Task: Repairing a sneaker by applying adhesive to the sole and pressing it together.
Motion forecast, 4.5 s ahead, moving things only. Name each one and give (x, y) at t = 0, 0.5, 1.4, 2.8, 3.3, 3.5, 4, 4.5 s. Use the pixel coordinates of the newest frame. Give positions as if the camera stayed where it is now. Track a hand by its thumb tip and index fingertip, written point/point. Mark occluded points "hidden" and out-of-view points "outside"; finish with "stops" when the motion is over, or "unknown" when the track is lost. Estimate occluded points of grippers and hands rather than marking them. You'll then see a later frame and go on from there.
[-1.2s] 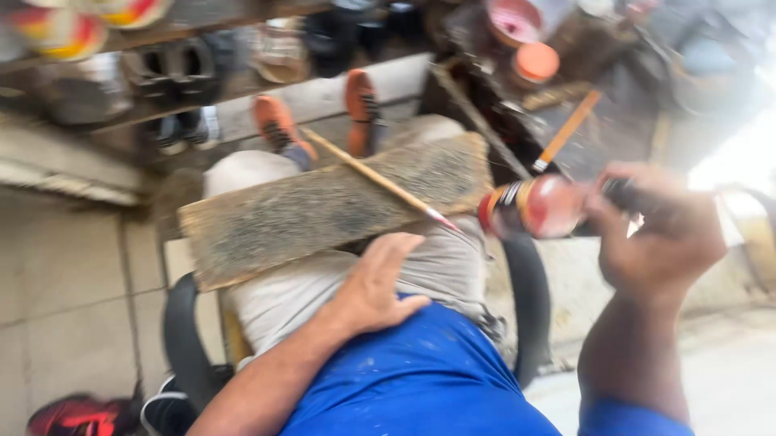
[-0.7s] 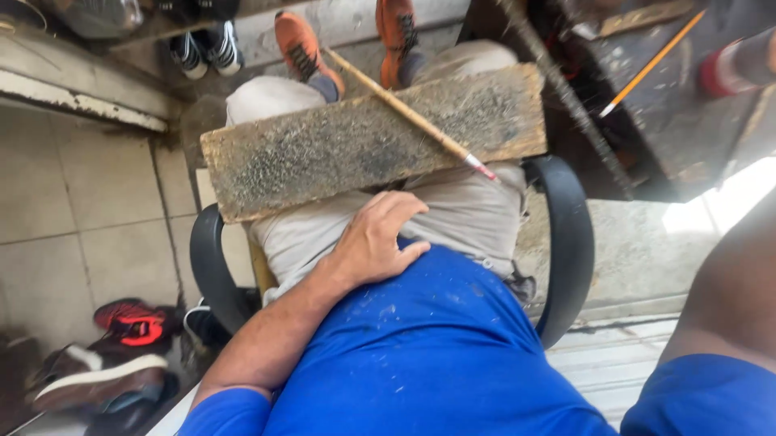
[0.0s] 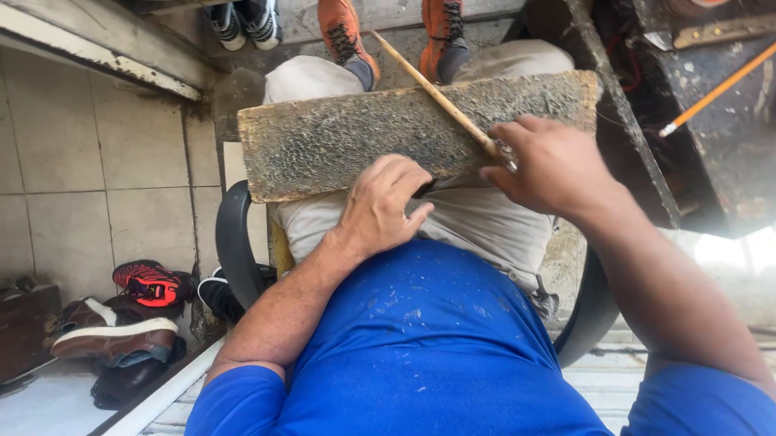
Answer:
long wooden paintbrush: (444, 102) (529, 154) (500, 200) (520, 229) (366, 137) (349, 166) (349, 207) (352, 234)
left hand: (431, 207)/(429, 179) (383, 182)/(387, 129) (371, 170)/(387, 131) (418, 181)/(397, 126) (432, 131)/(425, 125) (438, 186)/(418, 174) (441, 261)/(418, 254) (438, 295)/(426, 277)
right hand: (493, 170)/(502, 134) (478, 113)/(473, 110) (472, 143)/(468, 139) (501, 180)/(486, 176) (514, 178)/(538, 127) (530, 156)/(501, 138) (450, 260)/(476, 268) (459, 346)/(511, 313)

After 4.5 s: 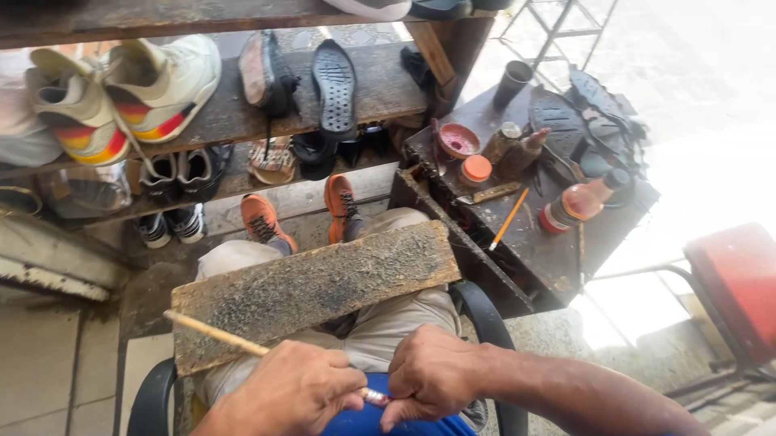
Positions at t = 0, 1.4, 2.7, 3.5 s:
long wooden paintbrush: (281, 360) (244, 325) (240, 347) (243, 341)
left hand: (364, 404)/(352, 394) (341, 318)/(321, 319) (339, 347)/(339, 332) (345, 369)/(332, 363)
right hand: (383, 428)/(421, 393) (374, 307)/(374, 289) (360, 332)/(359, 320) (375, 378)/(381, 368)

